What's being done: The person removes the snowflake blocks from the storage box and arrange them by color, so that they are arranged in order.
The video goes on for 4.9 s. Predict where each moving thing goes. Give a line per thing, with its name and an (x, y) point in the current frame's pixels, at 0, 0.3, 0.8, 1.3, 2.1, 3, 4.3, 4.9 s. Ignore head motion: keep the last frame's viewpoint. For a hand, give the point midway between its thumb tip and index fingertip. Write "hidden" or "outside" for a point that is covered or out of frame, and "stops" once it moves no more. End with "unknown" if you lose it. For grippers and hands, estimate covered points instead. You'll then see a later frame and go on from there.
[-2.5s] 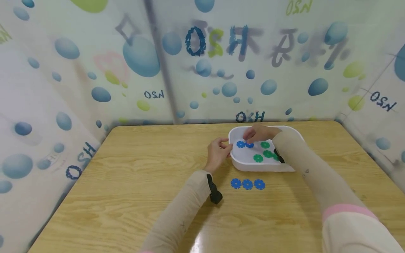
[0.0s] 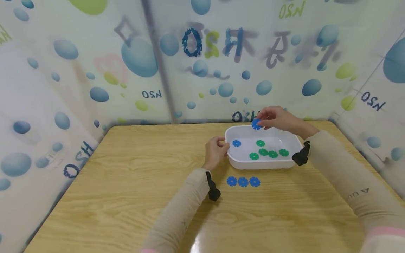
blue snowflake block: (256, 124) (268, 134) (268, 167) (267, 183) stops
right hand: (254, 122) (267, 132) (265, 165) (265, 180) (264, 178) (265, 179) (240, 138) (238, 137)

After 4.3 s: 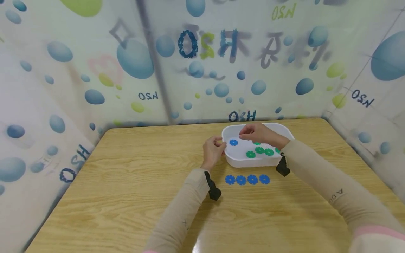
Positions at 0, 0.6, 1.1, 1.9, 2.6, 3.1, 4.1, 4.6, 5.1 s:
blue snowflake block: (234, 143) (234, 143) (234, 143) (234, 143) (234, 143) (234, 147) (237, 148) (241, 135) (249, 127)
right hand: (237, 137) (234, 136) (233, 129) (229, 141) (228, 142) (228, 146) (233, 148) (237, 134) (243, 124)

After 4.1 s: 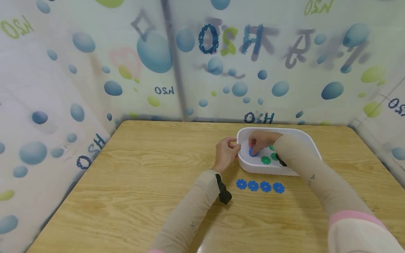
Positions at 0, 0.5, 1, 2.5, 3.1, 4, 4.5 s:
blue snowflake block: (252, 152) (258, 139) (268, 131) (298, 181) (295, 188) stops
right hand: (248, 151) (253, 137) (262, 127) (293, 179) (291, 184) stops

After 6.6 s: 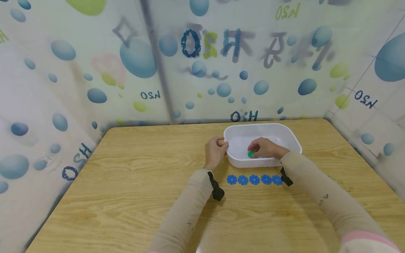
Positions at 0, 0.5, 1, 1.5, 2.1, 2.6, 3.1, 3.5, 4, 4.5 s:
green snowflake block: (252, 154) (252, 154) (251, 154) (251, 150) (251, 149) (247, 172) (237, 189) (234, 192) stops
right hand: (247, 154) (248, 155) (248, 153) (248, 149) (247, 148) (242, 169) (233, 186) (230, 189) stops

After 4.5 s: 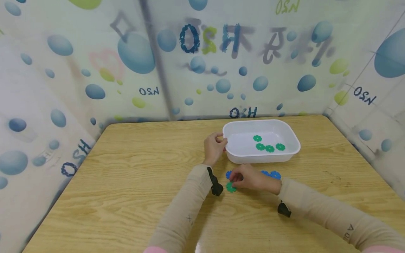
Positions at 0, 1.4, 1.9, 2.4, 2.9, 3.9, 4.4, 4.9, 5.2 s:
green snowflake block: (270, 148) (270, 148) (270, 148) (270, 148) (270, 148) (268, 145) (265, 142) (257, 144) (253, 154)
right hand: (229, 184) (261, 141) (263, 144) (264, 148) (264, 149) (264, 142) (260, 139) (253, 142) (250, 152)

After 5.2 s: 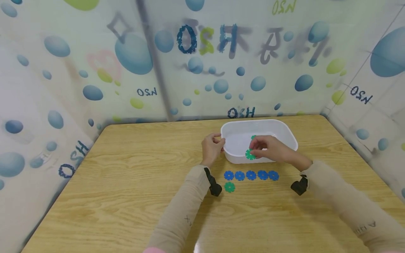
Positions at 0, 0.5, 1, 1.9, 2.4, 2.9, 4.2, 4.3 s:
green snowflake block: (251, 154) (248, 177) (244, 186) stops
right hand: (248, 152) (243, 175) (240, 182) (240, 184) (238, 184) (237, 184) (254, 139) (254, 137)

